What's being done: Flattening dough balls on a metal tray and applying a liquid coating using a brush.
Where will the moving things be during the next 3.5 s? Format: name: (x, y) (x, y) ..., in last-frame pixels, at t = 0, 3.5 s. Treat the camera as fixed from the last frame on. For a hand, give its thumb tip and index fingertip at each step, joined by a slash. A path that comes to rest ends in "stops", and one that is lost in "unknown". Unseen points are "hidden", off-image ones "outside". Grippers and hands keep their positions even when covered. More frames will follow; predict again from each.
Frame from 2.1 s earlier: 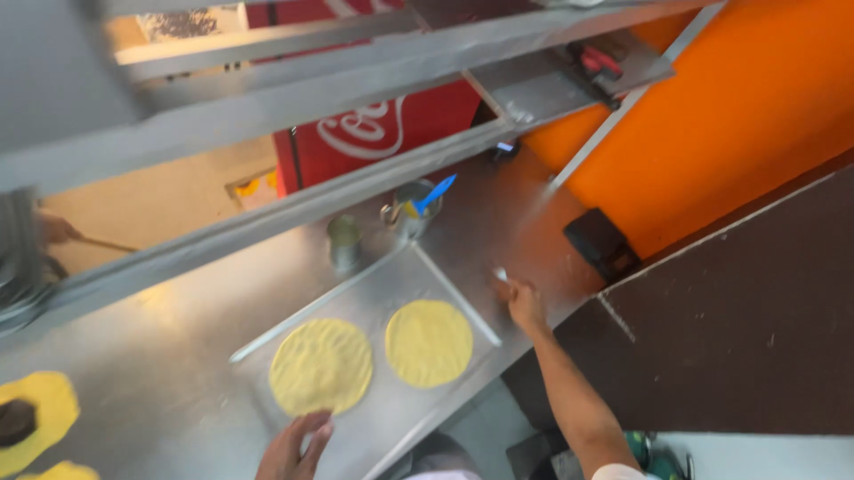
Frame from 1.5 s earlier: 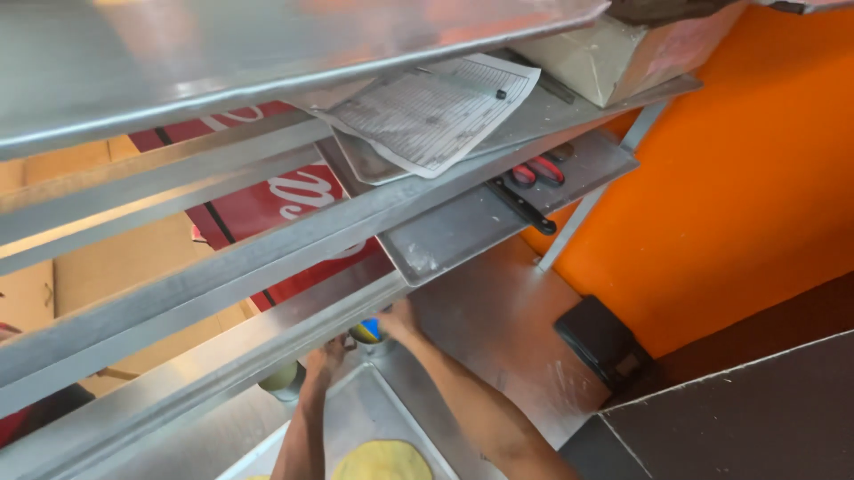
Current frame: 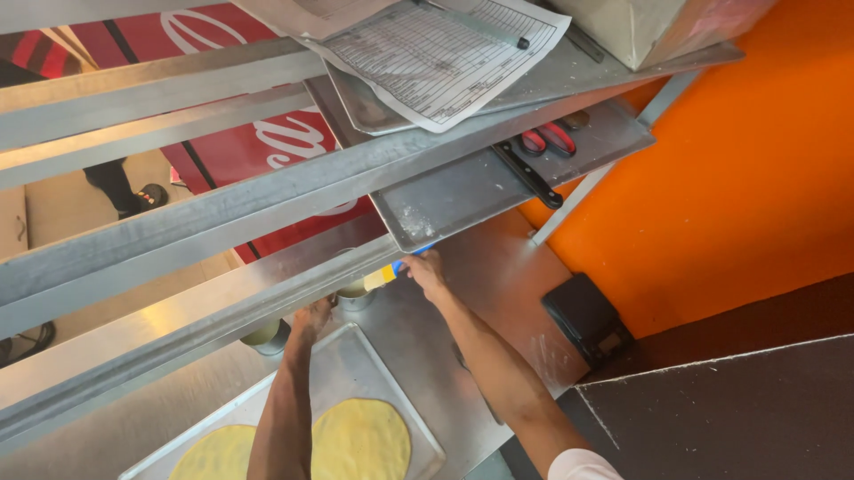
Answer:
blue-handled pastry brush: (394, 271) (340, 459)
left hand: (335, 286)/(337, 304) outside
right hand: (401, 258)/(401, 264) (334, 457)/(342, 458)

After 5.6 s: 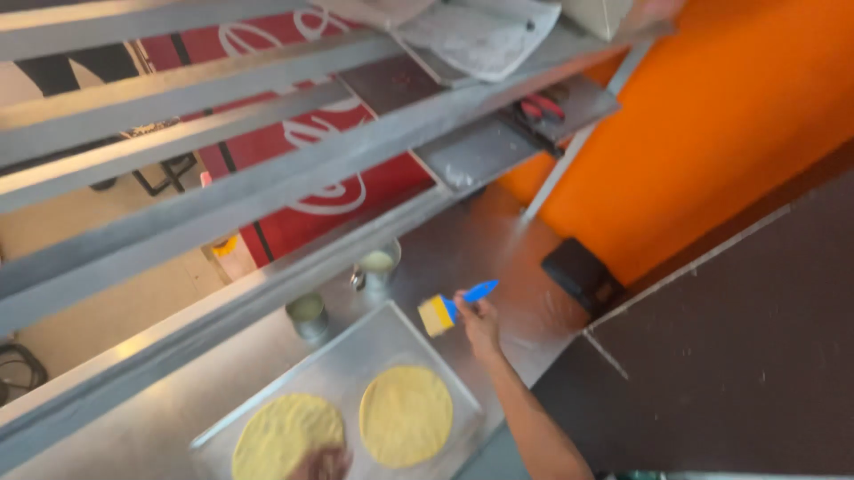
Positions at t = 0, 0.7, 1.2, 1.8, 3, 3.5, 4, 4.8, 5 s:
blue-handled pastry brush: (455, 307) (410, 264) (396, 239) (390, 245) (325, 403) (309, 392) (319, 396) (340, 409) (292, 457)
right hand: (454, 299)/(456, 295) (419, 246)/(417, 244) (398, 244)/(400, 229) (401, 245)/(398, 250) (320, 398)/(325, 399) (301, 391)/(304, 392) (307, 402)/(306, 396) (328, 420)/(328, 411) (300, 467)/(295, 454)

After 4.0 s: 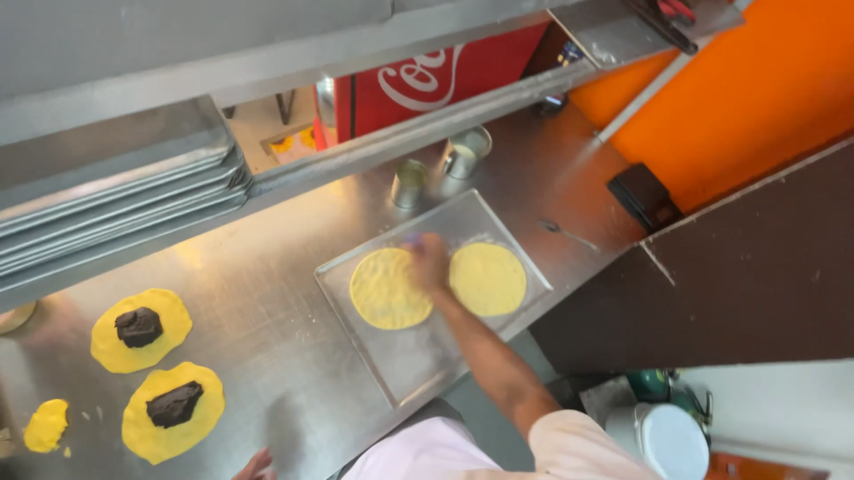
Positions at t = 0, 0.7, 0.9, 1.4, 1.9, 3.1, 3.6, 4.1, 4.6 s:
blue-handled pastry brush: (415, 248) (426, 265) (389, 293) (361, 350) (420, 214) (431, 255) (449, 333) (469, 211) (480, 135)
left hand: (271, 468)/(269, 444) outside/(234, 475) outside/(244, 475) (305, 442)/(308, 421) (371, 448)/(355, 435) (398, 391)/(421, 401) (398, 387)/(419, 394) unknown
right hand: (408, 250)/(405, 246) (417, 271)/(416, 264) (397, 300)/(393, 289) (369, 360)/(350, 351) (418, 214)/(414, 212) (435, 256)/(430, 258) (456, 336)/(454, 343) (485, 197)/(485, 205) (522, 185)/(523, 181)

